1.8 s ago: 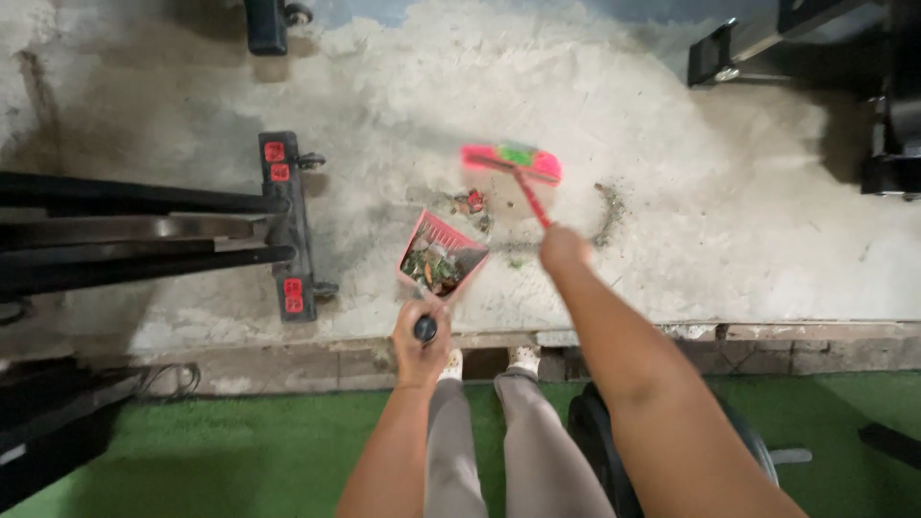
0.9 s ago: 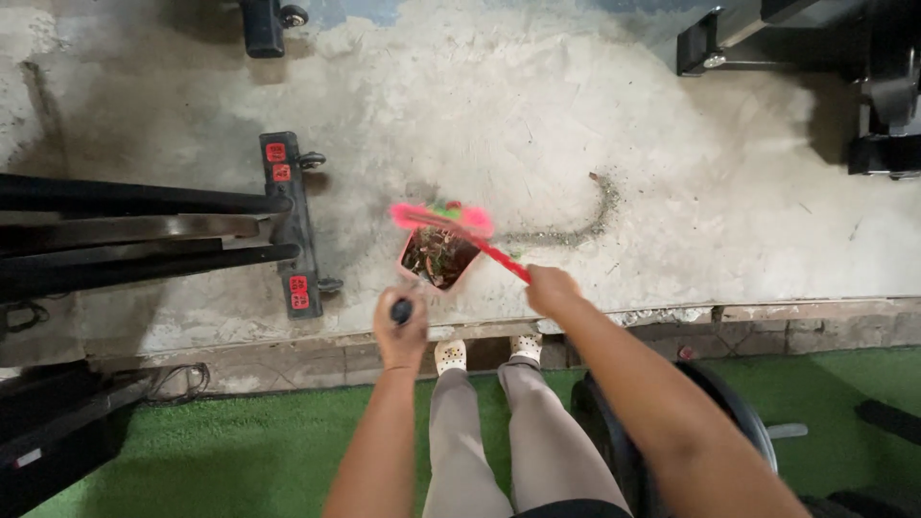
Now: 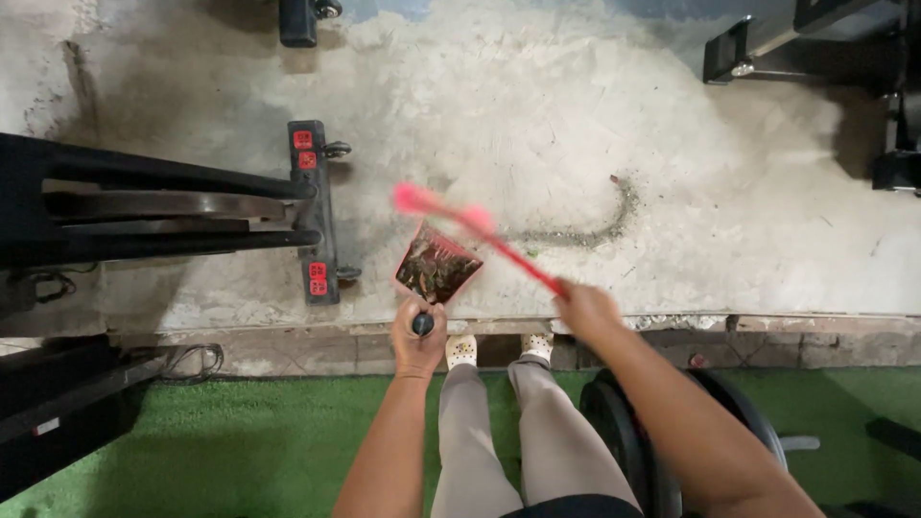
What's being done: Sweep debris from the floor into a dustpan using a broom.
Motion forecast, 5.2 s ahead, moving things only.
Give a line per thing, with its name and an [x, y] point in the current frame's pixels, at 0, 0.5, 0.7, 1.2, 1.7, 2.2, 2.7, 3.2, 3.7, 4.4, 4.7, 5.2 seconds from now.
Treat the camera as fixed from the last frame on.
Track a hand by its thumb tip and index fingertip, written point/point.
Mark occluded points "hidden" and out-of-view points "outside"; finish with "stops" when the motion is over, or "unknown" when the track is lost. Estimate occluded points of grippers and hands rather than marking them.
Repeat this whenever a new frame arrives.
pink and green broom with red handle: [468, 224] [454, 251] [505, 210] [775, 201] [649, 189] [643, 208] [570, 241] [587, 231] [600, 237] [527, 245] [583, 183] [534, 216]
pink dustpan with long black handle: [436, 269] [447, 277] [468, 269] [563, 243] [573, 240] [558, 259] [551, 267] [525, 300] [491, 305] [489, 286] [482, 281] [482, 281]
left hand: [440, 308]/[430, 317] [428, 317]/[417, 317] [413, 321]/[405, 326] [493, 300]/[488, 309] [538, 304]/[533, 306] [539, 304]/[532, 308] [543, 310]/[535, 316] [489, 335]/[483, 333] [483, 337]/[475, 332] [496, 321]/[491, 317] [491, 321]/[484, 319] [448, 320]/[441, 314]
right hand: [556, 301]/[555, 284] [526, 335]/[530, 318] [595, 318]/[598, 299] [773, 275]/[781, 277] [659, 286]/[660, 285] [695, 317]/[700, 306] [600, 330]/[602, 318] [661, 328]/[662, 329] [690, 299]/[693, 290] [624, 324]/[626, 312] [633, 265]/[632, 249] [625, 304]/[627, 288]

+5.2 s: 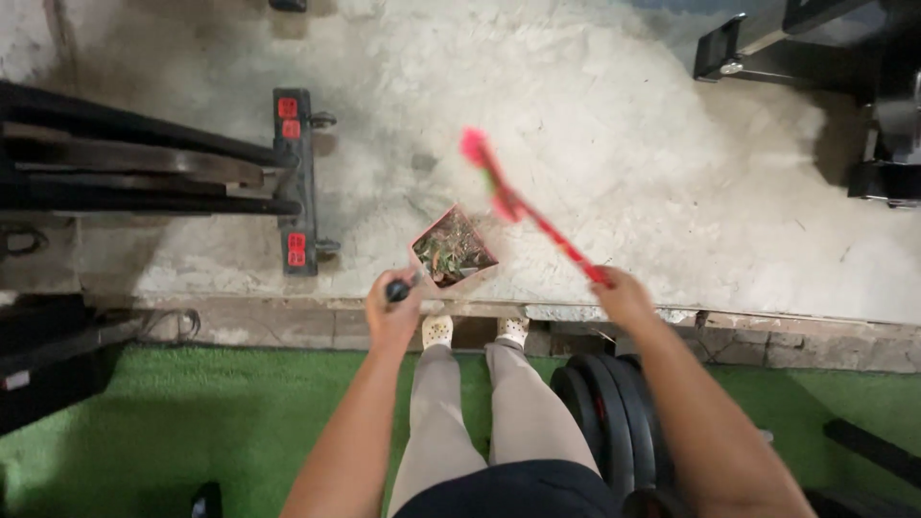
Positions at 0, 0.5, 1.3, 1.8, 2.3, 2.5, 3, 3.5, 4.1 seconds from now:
pink and green broom with red handle: [511, 194] [662, 157] [544, 168] [456, 212] [541, 173] [543, 130] [400, 226] [439, 172] [556, 186]
pink dustpan with long black handle: [450, 252] [455, 209] [449, 218] [434, 229] [397, 256] [383, 255] [375, 258] [376, 264] [385, 269]
left hand: [415, 288]/[409, 282] [425, 268]/[420, 263] [437, 254]/[433, 254] [429, 266]/[419, 260] [339, 347]/[322, 348] [332, 347]/[323, 346] [324, 319]/[316, 318] [343, 316]/[332, 314] [371, 318]/[364, 315]
right hand: [591, 285]/[596, 270] [657, 218]/[667, 224] [613, 270]/[622, 259] [515, 293]/[523, 279] [619, 245]/[633, 234] [576, 200]/[583, 188] [463, 318]/[457, 291] [479, 264]/[488, 243] [587, 289]/[599, 274]

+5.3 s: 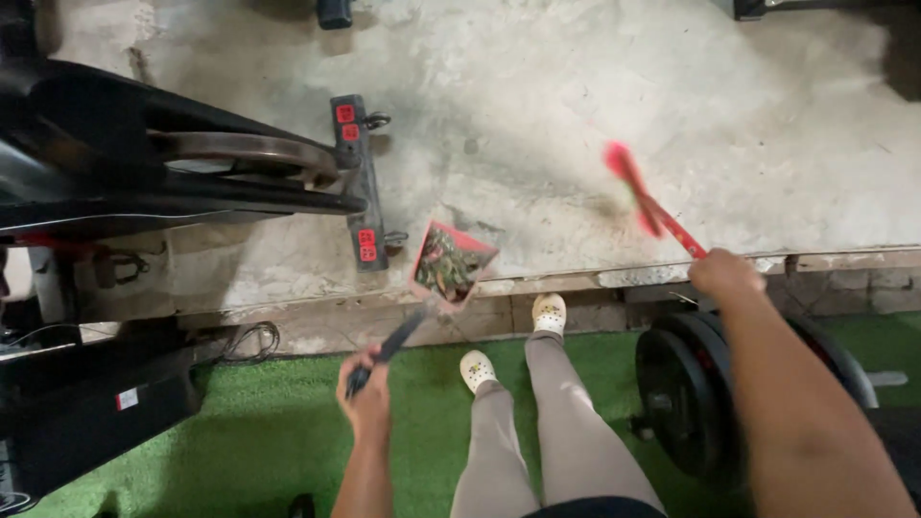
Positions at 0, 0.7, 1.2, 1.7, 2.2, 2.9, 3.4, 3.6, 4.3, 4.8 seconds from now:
pink and green broom with red handle: [648, 203] [483, 252] [530, 199] [547, 175] [428, 298] [428, 283] [573, 121] [485, 107] [422, 187] [446, 213]
pink dustpan with long black handle: [449, 266] [422, 340] [417, 341] [409, 333] [410, 336] [412, 343] [417, 333] [417, 325] [410, 335] [410, 332]
left hand: [384, 362]/[371, 365] [387, 440]/[378, 442] [399, 450]/[387, 454] [422, 411]/[411, 413] [434, 399]/[422, 400] [423, 400]/[412, 402] [422, 395]/[414, 393] [424, 395]/[405, 395] [411, 383]/[404, 381] [411, 378]/[403, 377]
right hand: [699, 265]/[712, 261] [544, 338]/[551, 328] [604, 277]/[616, 262] [615, 239]/[617, 222] [535, 357]/[530, 331] [542, 342]/[543, 314] [571, 172]/[581, 166] [493, 174]/[499, 169] [510, 241]/[502, 216] [498, 299]/[495, 277]

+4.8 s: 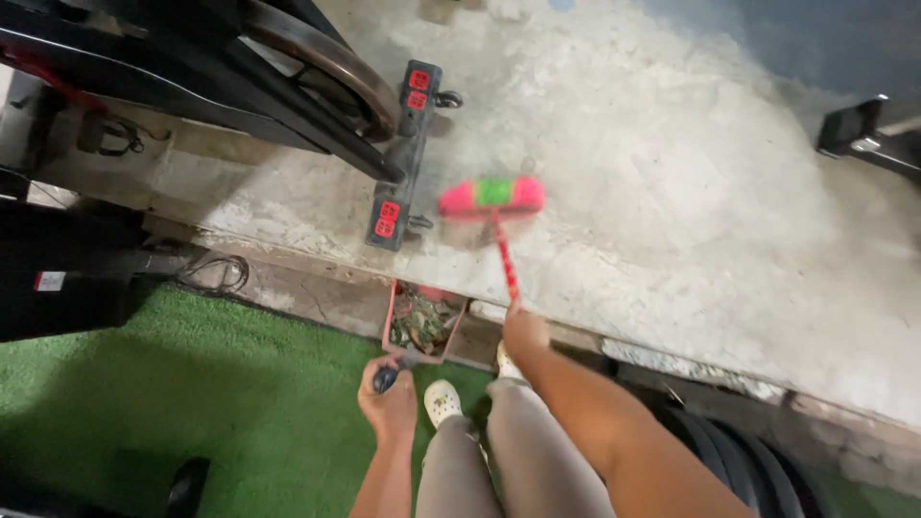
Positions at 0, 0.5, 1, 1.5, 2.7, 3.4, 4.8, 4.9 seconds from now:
pink and green broom with red handle: [495, 213] [461, 278] [460, 302] [559, 217] [739, 321] [859, 334] [895, 347] [854, 316]
pink dustpan with long black handle: [422, 322] [413, 334] [410, 333] [368, 325] [485, 360] [779, 293] [893, 261] [884, 259]
left hand: [404, 373]/[396, 368] [401, 389]/[393, 386] [403, 401]/[394, 397] [354, 411]/[340, 408] [331, 429]/[314, 428] [656, 293]/[663, 282] [824, 254]/[839, 246] [819, 249]/[837, 245]
right hand: [516, 322]/[519, 299] [549, 382]/[557, 371] [502, 405]/[513, 378] [567, 282]/[579, 279] [706, 487]/[709, 496] [838, 448]/[837, 446] [819, 391]/[842, 396] [795, 390]/[815, 387]

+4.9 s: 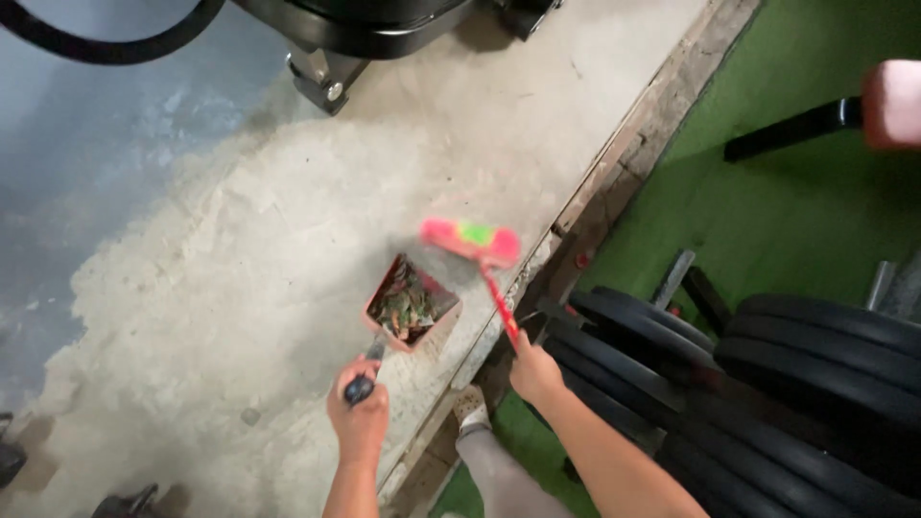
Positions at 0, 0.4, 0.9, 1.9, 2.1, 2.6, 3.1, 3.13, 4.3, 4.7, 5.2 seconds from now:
pink and green broom with red handle: [479, 256] [508, 153] [423, 287] [428, 228] [371, 332] [432, 289] [422, 309] [434, 307] [349, 487] [394, 280] [323, 415]
pink dustpan with long black handle: [409, 305] [396, 305] [387, 321] [344, 381] [346, 388] [340, 399] [336, 460] [336, 471] outside [297, 513] [283, 496]
left hand: [372, 384]/[372, 373] [390, 391]/[385, 382] [391, 377]/[384, 373] [330, 477]/[324, 475] [329, 475]/[322, 467] [337, 474]/[331, 472] outside outside outside outside outside
right hand: [520, 359]/[527, 326] [540, 231]/[546, 222] [522, 350]/[516, 332] [498, 289]/[499, 282] [462, 378]/[462, 366] [493, 344]/[499, 339] [537, 361]/[546, 346] [536, 360]/[546, 346] [467, 514]/[464, 488] [485, 333]/[496, 319] [439, 421]/[437, 404]

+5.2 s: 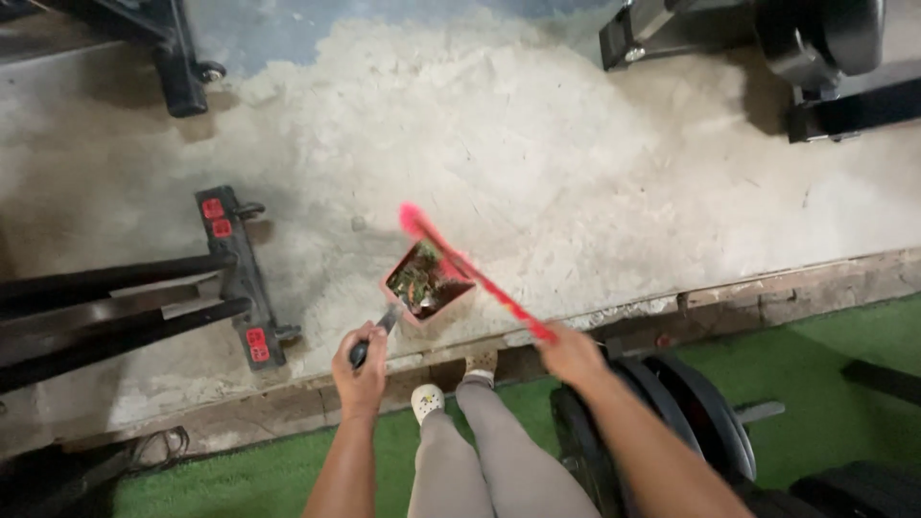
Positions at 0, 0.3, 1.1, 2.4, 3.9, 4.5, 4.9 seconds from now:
pink and green broom with red handle: [458, 262] [597, 184] [455, 174] [443, 95] [467, 141] [450, 190] [402, 285]
pink dustpan with long black handle: [424, 283] [422, 247] [414, 199] [409, 204] [363, 281] [363, 294] [358, 320]
left hand: [379, 333]/[376, 336] [352, 302]/[359, 309] [407, 233]/[403, 237] [420, 252]/[415, 254] [337, 378]/[331, 377] [360, 342]/[353, 342] [357, 352]/[350, 353]
right hand: [542, 340]/[544, 328] [639, 279]/[647, 269] [501, 284]/[508, 259] [476, 169]/[481, 152] [500, 199]/[503, 191] [538, 261]/[541, 243] [476, 344]/[474, 324]

